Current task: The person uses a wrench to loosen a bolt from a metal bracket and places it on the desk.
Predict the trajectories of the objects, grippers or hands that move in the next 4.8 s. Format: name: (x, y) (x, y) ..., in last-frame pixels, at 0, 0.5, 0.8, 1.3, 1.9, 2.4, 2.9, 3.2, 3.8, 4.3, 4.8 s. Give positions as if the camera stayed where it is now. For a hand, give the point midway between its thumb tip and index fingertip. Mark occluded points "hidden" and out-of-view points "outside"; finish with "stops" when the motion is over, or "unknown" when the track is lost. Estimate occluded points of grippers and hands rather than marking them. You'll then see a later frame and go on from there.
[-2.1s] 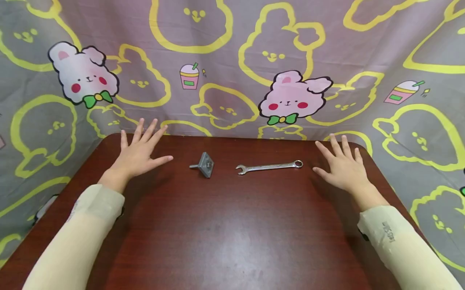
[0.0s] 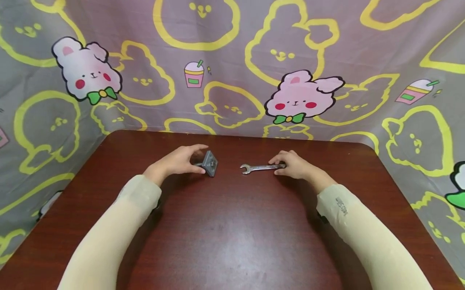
gray square metal bracket with bolt: (209, 164) (210, 163) (210, 163) (209, 165) (209, 164) (207, 168) (207, 166) (215, 170) (223, 173) (226, 171) (225, 162)
silver combination wrench: (273, 167) (273, 169) (273, 170) (273, 171) (276, 170) (279, 167) (279, 165) (274, 169) (264, 182) stops
left hand: (206, 159) (209, 160) (210, 161) (210, 163) (208, 164) (207, 167) (208, 167) (215, 171) (224, 175) (226, 173) (224, 165)
right hand: (272, 169) (273, 170) (274, 172) (275, 174) (273, 173) (278, 168) (277, 167) (272, 171) (263, 184) stops

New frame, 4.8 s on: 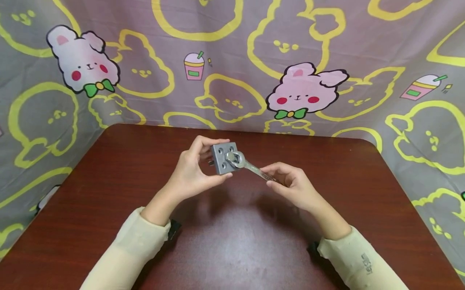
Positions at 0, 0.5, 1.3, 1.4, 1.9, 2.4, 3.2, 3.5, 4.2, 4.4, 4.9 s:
gray square metal bracket with bolt: (225, 158) (226, 158) (231, 177) (231, 179) (235, 188) (237, 201) (234, 166) (233, 160) (232, 161) (233, 163) (234, 173)
silver combination wrench: (265, 176) (266, 173) (274, 174) (275, 175) (270, 178) (265, 176) (277, 175) (270, 183) (267, 180) (266, 179) (268, 172)
left hand: (225, 161) (224, 161) (229, 178) (230, 181) (235, 190) (236, 200) (232, 168) (232, 163) (231, 163) (231, 165) (232, 175)
right hand: (264, 179) (265, 176) (273, 178) (274, 177) (269, 181) (265, 179) (275, 177) (268, 184) (266, 182) (265, 181) (265, 175)

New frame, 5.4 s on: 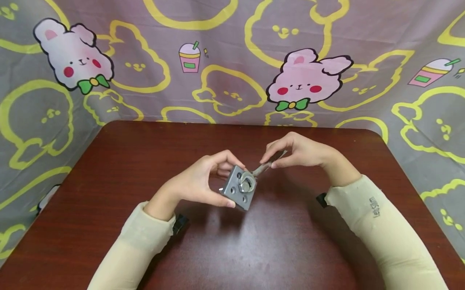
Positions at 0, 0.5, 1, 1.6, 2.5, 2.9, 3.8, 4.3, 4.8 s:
gray square metal bracket with bolt: (239, 188) (233, 176) (228, 148) (222, 142) (226, 150) (232, 163) (241, 187) (242, 187) (234, 163)
silver combination wrench: (267, 164) (282, 154) (274, 163) (261, 168) (266, 163) (271, 156) (267, 153) (271, 146) (285, 148)
left hand: (238, 187) (232, 176) (225, 150) (221, 143) (224, 151) (231, 165) (240, 185) (240, 186) (232, 166)
right hand: (267, 166) (279, 157) (271, 164) (260, 171) (267, 167) (270, 159) (268, 154) (271, 147) (287, 150)

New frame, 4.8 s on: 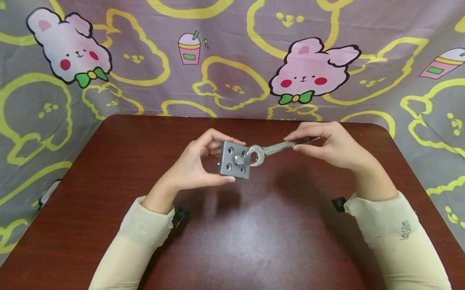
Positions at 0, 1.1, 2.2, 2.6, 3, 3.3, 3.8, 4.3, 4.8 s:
gray square metal bracket with bolt: (235, 160) (231, 144) (238, 178) (240, 186) (241, 187) (239, 182) (233, 150) (226, 138) (224, 137)
silver combination wrench: (288, 144) (271, 162) (268, 152) (267, 151) (269, 148) (274, 144) (283, 147) (273, 154) (271, 157)
left hand: (233, 162) (227, 146) (236, 177) (238, 183) (240, 184) (237, 181) (229, 152) (222, 139) (220, 138)
right hand: (291, 146) (271, 164) (267, 153) (265, 153) (267, 151) (274, 147) (283, 149) (274, 157) (271, 159)

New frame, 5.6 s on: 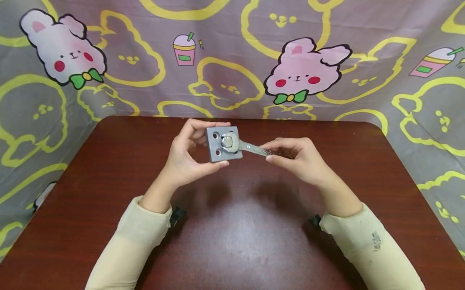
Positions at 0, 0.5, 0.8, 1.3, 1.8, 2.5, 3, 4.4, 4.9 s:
gray square metal bracket with bolt: (224, 143) (232, 168) (238, 187) (239, 195) (232, 162) (229, 147) (229, 150) (231, 158) (228, 142)
silver combination wrench: (264, 152) (264, 149) (264, 155) (268, 156) (279, 149) (271, 168) (267, 162) (276, 143) (272, 155)
left hand: (221, 145) (231, 168) (236, 183) (237, 190) (230, 162) (225, 149) (226, 152) (228, 159) (225, 145)
right hand: (264, 154) (264, 151) (263, 158) (267, 159) (279, 152) (270, 171) (267, 165) (276, 146) (273, 158)

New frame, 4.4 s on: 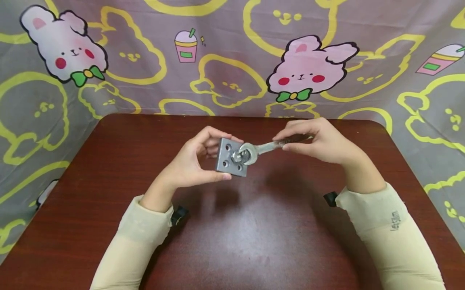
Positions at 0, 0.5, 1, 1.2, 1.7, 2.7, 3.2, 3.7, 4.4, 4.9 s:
gray square metal bracket with bolt: (232, 158) (230, 142) (227, 141) (226, 140) (225, 146) (240, 180) (233, 164) (224, 136) (221, 134) (219, 137)
silver combination wrench: (279, 143) (275, 156) (263, 166) (260, 166) (263, 158) (266, 151) (277, 137) (274, 145) (259, 145) (259, 143)
left hand: (230, 159) (226, 145) (224, 142) (223, 142) (221, 147) (238, 177) (231, 164) (222, 138) (218, 135) (215, 138)
right hand: (279, 146) (275, 158) (265, 169) (261, 169) (263, 160) (265, 153) (277, 140) (272, 146) (259, 148) (259, 144)

